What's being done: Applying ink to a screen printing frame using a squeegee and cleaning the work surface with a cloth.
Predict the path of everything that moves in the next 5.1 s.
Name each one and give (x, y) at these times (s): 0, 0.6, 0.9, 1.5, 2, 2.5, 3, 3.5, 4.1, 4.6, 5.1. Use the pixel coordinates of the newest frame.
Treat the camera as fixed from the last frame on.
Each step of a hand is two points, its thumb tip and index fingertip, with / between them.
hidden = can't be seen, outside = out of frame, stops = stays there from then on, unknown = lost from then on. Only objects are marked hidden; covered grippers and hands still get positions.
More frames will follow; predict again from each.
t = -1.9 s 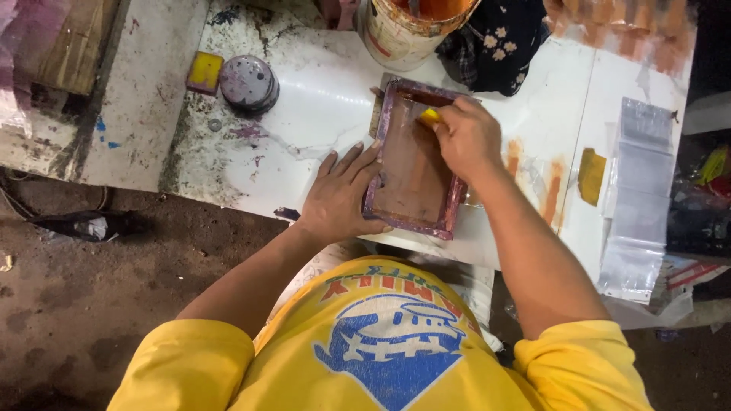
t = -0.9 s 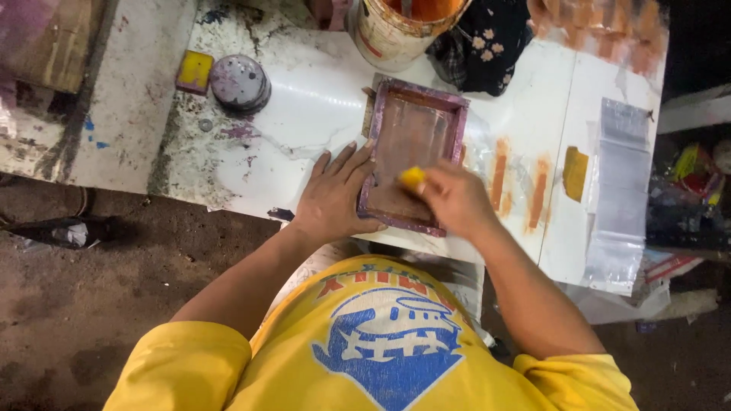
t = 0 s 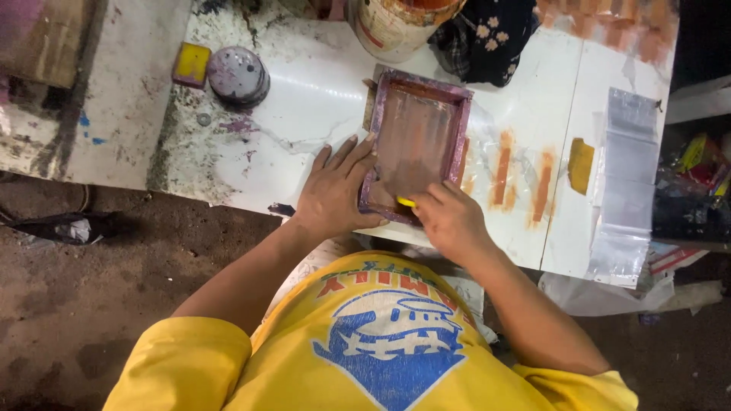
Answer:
yellow squeegee: (407, 202) (400, 117) (388, 198) (419, 116) (425, 105) (421, 103) (406, 203) (435, 96) (435, 106) (424, 97) (407, 178)
right hand: (414, 209)/(413, 204) (404, 125)/(408, 122) (394, 202)/(395, 202) (425, 121)/(429, 116) (430, 116)/(435, 114) (426, 116)/(427, 105) (411, 214)/(411, 213) (439, 104)/(443, 101) (435, 113)/(442, 112) (432, 104)/(438, 102) (417, 187)/(417, 187)

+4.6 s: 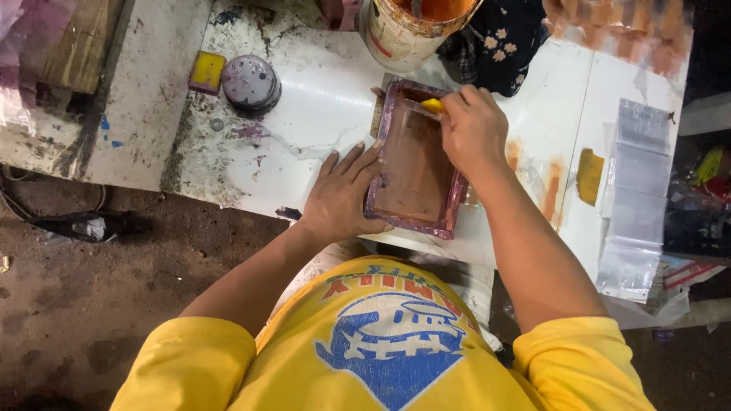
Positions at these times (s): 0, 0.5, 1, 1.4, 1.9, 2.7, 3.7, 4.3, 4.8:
yellow squeegee: (433, 105) (414, 186) (430, 144) (436, 110) (435, 109) (400, 217) (444, 111) (429, 110) (405, 217)
right hand: (441, 112)/(447, 110) (423, 193)/(424, 194) (438, 152)/(439, 148) (440, 116)/(446, 112) (437, 120)/(442, 112) (412, 223)/(404, 222) (445, 120)/(452, 122) (434, 113)/(438, 114) (414, 225)/(411, 222)

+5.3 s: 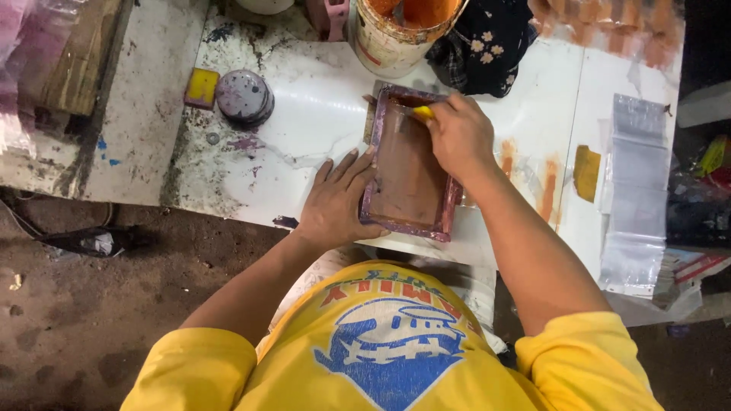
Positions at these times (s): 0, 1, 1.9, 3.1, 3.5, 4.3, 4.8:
yellow squeegee: (423, 112) (392, 221) (264, 189) stops
purple screen printing frame: (412, 162) (412, 162) (412, 162) (369, 155) (237, 125) (254, 120) (277, 117)
clear plastic sheet with orange stripes: (511, 175) (511, 175) (511, 175) (511, 175) (511, 175) (493, 177) (482, 180)
left hand: (386, 230)/(375, 170) (387, 234)/(376, 171) (370, 161)/(351, 135) (322, 152)/(317, 161) (199, 122)/(170, 138) (221, 113)/(201, 124) (381, 161)/(373, 142)
right hand: (428, 122)/(433, 116) (396, 232)/(396, 223) (638, 245)/(638, 193) (594, 229)/(608, 184) (577, 208)/(614, 198) (577, 208)/(580, 192) (561, 200)/(563, 196)

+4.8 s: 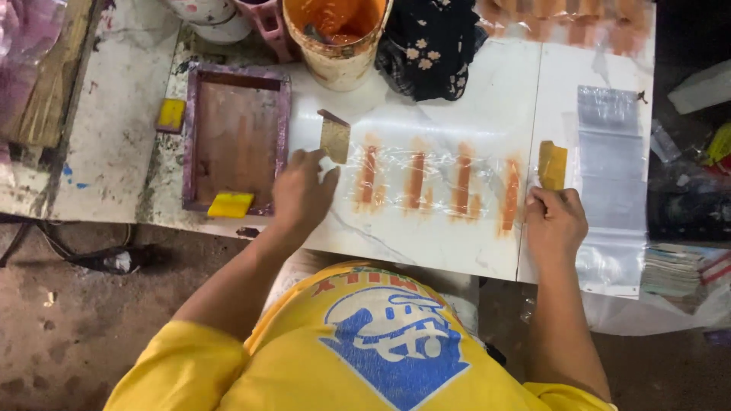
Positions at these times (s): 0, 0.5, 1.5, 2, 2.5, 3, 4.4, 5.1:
clear plastic sheet with orange stripes: (441, 183) (440, 183) (566, 72) outside outside outside hidden hidden
black floral cloth: (429, 50) (429, 50) (429, 50) (429, 50) (429, 50) (429, 50) (495, 209) (521, 216)
left hand: (336, 171)/(326, 153) (354, 152)/(353, 150) (470, 36)/(466, 39) outside outside (463, 146)/(462, 124) (362, 207)/(366, 189) (431, 209)/(450, 184)
right hand: (532, 199)/(534, 194) (533, 198)/(534, 201) (667, 99)/(666, 103) (696, 8)/(690, 13) (660, 8)/outside (469, 43)/(479, 4) (500, 217)/(535, 183) (575, 235)/(613, 218)

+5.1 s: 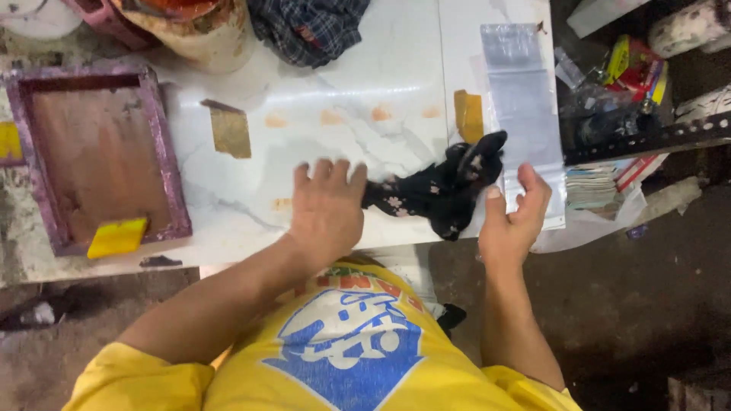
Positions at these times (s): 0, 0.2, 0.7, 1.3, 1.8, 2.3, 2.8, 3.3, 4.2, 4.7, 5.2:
black floral cloth: (440, 188) (433, 186) (401, 190) (259, 209) (399, 190) (391, 202) (321, 185) (311, 117) (319, 184) (377, 88) (425, 160)
left hand: (351, 198)/(365, 168) (429, 234)/(453, 186) (411, 274)/(415, 200) (315, 291)/(281, 216) (413, 272)/(414, 197) (404, 290)/(409, 209) (324, 223)/(301, 160) (337, 208)/(311, 156) (331, 257)/(298, 182) (392, 165)/(365, 96) (425, 241)/(418, 167)
right hand: (494, 193)/(525, 170) (483, 172)/(499, 145) (428, 203)/(442, 171) (292, 224)/(281, 185) (417, 211)/(437, 178) (403, 238)/(424, 201) (315, 205)/(345, 155) (312, 134)/(335, 82) (336, 210)/(351, 162) (387, 112)/(404, 64) (411, 199)/(439, 162)

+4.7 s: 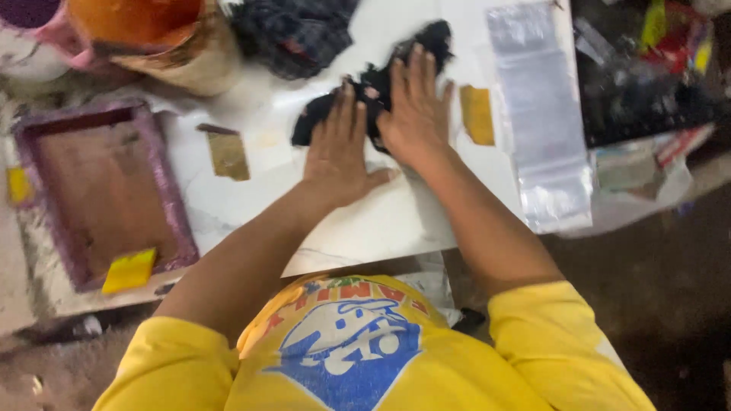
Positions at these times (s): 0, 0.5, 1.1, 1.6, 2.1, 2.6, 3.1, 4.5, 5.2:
black floral cloth: (371, 91) (429, 163) (382, 199) (262, 168) (410, 204) (265, 230) (217, 230) (312, 173) (344, 119)
left hand: (394, 172)/(359, 101) (434, 250)/(422, 171) (370, 258)/(361, 190) (313, 230)/(271, 181) (404, 276)/(393, 198) (297, 306)/(250, 239) (277, 295)/(214, 237) (341, 243)/(289, 182) (355, 178)/(316, 116)
right hand: (385, 115)/(399, 61) (418, 205)/(445, 163) (404, 224)/(421, 186) (294, 183)/(267, 149) (428, 238)/(446, 205) (298, 245)/(285, 202) (250, 252)/(236, 215) (340, 183)/(336, 144) (371, 134)/(383, 95)

